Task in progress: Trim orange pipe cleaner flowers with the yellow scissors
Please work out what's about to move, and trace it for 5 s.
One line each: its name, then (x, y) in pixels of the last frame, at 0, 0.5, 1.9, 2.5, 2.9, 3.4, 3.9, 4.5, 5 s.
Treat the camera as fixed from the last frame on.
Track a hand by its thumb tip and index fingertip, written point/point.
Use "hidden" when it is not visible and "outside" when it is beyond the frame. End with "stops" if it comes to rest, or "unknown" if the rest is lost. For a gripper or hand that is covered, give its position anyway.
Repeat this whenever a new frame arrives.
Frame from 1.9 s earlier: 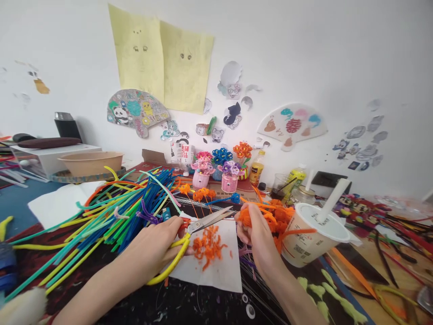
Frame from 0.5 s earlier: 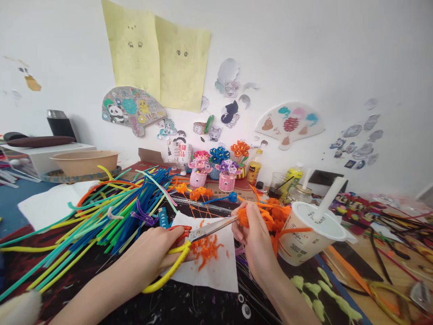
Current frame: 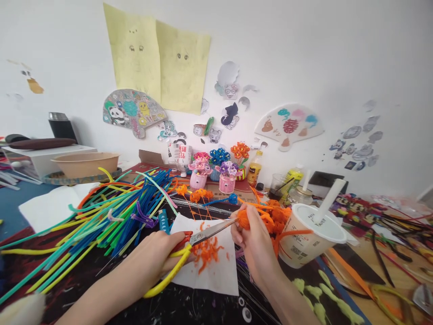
yellow and red handled scissors: (191, 241) (185, 222) (173, 229) (175, 222) (174, 219) (175, 221) (183, 227) stops
orange pipe cleaner flower: (244, 219) (240, 221) (250, 221) (239, 211) (236, 211) (240, 216) (242, 223) stops
left hand: (194, 254)/(179, 260) (192, 234)/(177, 242) (160, 224)/(165, 218) (165, 220)/(164, 217) (161, 217)/(161, 217) (162, 218)/(164, 214) (183, 240)/(168, 227) (182, 241)/(171, 231) (173, 237)/(171, 232)
right hand: (246, 205)/(241, 219) (241, 206)/(237, 216) (247, 206)/(243, 214) (242, 204)/(235, 194) (240, 207)/(234, 197) (244, 203)/(232, 204) (238, 208)/(231, 219) (239, 210)/(231, 222) (239, 210)/(232, 223)

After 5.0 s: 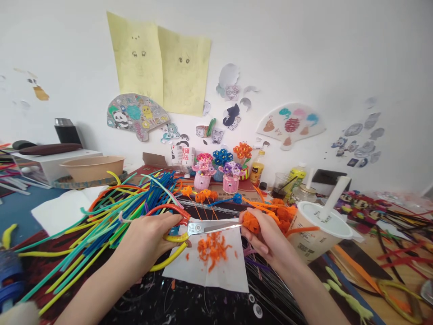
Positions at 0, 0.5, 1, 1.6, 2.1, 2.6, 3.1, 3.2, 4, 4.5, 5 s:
orange pipe cleaner flower: (250, 223) (250, 222) (248, 223) (248, 223) (247, 224) (248, 224) (251, 217) (252, 214) (246, 212) (250, 219) (252, 222)
left hand: (183, 236)/(181, 231) (181, 235)/(173, 239) (182, 239)/(177, 227) (189, 238)/(180, 227) (187, 241)/(178, 234) (187, 241)/(180, 235) (185, 238)/(181, 228) (185, 237)/(180, 222) (185, 241)/(175, 230) (185, 234)/(177, 226) (190, 240)/(179, 234)
right hand: (246, 208)/(240, 221) (246, 209)/(239, 221) (244, 208)/(239, 220) (244, 207)/(240, 223) (242, 209)/(241, 226) (243, 209)/(239, 225) (252, 201)/(244, 216) (256, 200)/(245, 210) (248, 207)/(241, 204) (248, 202)/(240, 214) (246, 205)/(248, 228)

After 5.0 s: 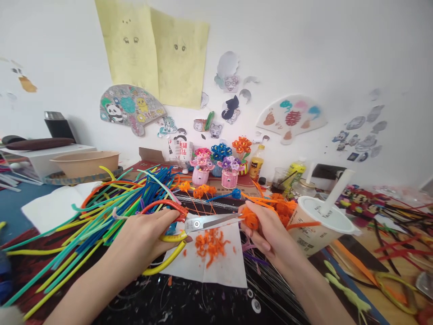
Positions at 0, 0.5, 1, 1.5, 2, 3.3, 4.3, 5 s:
yellow and red handled scissors: (190, 225) (190, 227) (190, 228) (190, 227) (184, 222) (179, 214) (189, 214) (160, 205)
orange pipe cleaner flower: (250, 218) (251, 217) (250, 217) (248, 216) (246, 214) (230, 217) (234, 220) (242, 209)
left hand: (186, 237)/(175, 231) (191, 243)/(171, 241) (183, 240)/(167, 244) (181, 238)/(169, 245) (178, 238)/(174, 229) (194, 217)/(193, 227) (195, 219)/(185, 227) (183, 207)/(177, 215)
right hand: (245, 201)/(247, 224) (246, 200)/(240, 215) (246, 200)/(240, 214) (243, 201)/(243, 223) (245, 201)/(237, 208) (223, 220)/(223, 217) (225, 232)/(226, 214) (238, 215)/(241, 205)

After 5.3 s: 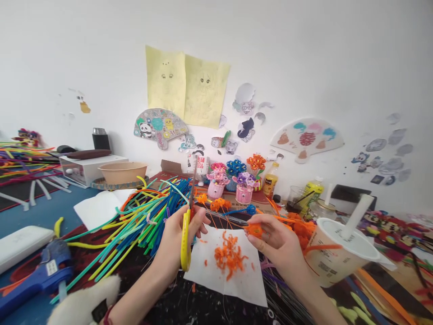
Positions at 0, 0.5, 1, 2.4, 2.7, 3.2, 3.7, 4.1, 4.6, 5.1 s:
yellow and red handled scissors: (189, 209) (184, 208) (188, 211) (194, 210) (208, 224) (211, 234) (213, 234) (212, 235) (212, 235) (209, 232)
orange pipe cleaner flower: (255, 230) (254, 233) (262, 225) (263, 234) (272, 227) (277, 227) (280, 228) (280, 228) (279, 228) (276, 227)
left hand: (208, 209)/(206, 220) (203, 207)/(202, 223) (209, 212)/(203, 232) (203, 212)/(192, 225) (210, 228)/(199, 231) (214, 239)/(200, 243) (217, 244)/(198, 245) (219, 244)/(198, 248) (221, 245)/(196, 251) (212, 243)/(198, 246)
right hand: (250, 236)/(252, 226) (249, 240)/(251, 230) (260, 230)/(262, 220) (249, 231)/(251, 238) (260, 225)/(260, 230) (265, 226)/(263, 229) (267, 226)/(266, 230) (268, 226)/(266, 230) (266, 226)/(265, 231) (264, 225)/(263, 230)

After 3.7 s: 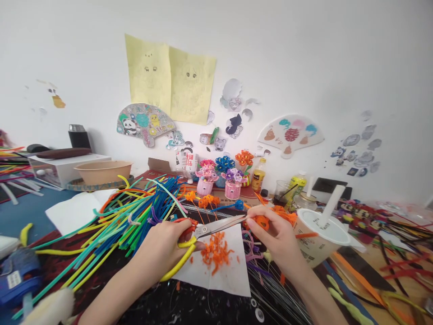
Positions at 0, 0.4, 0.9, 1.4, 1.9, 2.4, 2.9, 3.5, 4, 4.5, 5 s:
yellow and red handled scissors: (198, 232) (197, 233) (196, 232) (194, 230) (192, 222) (193, 223) (183, 217) (184, 224) (188, 208) (179, 193) (183, 194)
orange pipe cleaner flower: (262, 221) (261, 221) (261, 222) (258, 221) (253, 223) (253, 223) (256, 220) (272, 214) (267, 214) (234, 187) hidden
left hand: (202, 241)/(182, 244) (204, 241)/(182, 247) (205, 242)/(180, 250) (197, 241)/(182, 245) (190, 229)/(182, 224) (187, 230)/(183, 220) (175, 227)/(174, 223) (179, 235)/(178, 227) (186, 218)/(183, 220) (176, 203)/(177, 200) (179, 204)/(181, 204)
right hand: (250, 220)/(249, 224) (250, 220)/(248, 224) (249, 221)/(248, 225) (247, 220)/(246, 224) (242, 222)/(241, 227) (244, 223)/(243, 228) (243, 218)/(243, 221) (262, 206)/(266, 211) (257, 212)/(259, 209) (222, 186)/(222, 186) unknown

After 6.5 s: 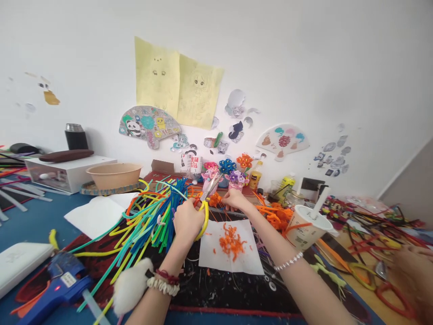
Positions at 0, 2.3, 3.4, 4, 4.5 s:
orange pipe cleaner flower: hidden hidden (263, 204) (226, 218) (224, 225)
left hand: (201, 207)/(199, 207) (206, 205)/(199, 210) (223, 204)/(219, 218) (223, 204)/(215, 210) (229, 206)/(223, 209)
right hand: (219, 197)/(219, 195) (327, 263)/(315, 252) (254, 202)/(261, 193) (220, 225)/(226, 206) (231, 226)/(223, 217)

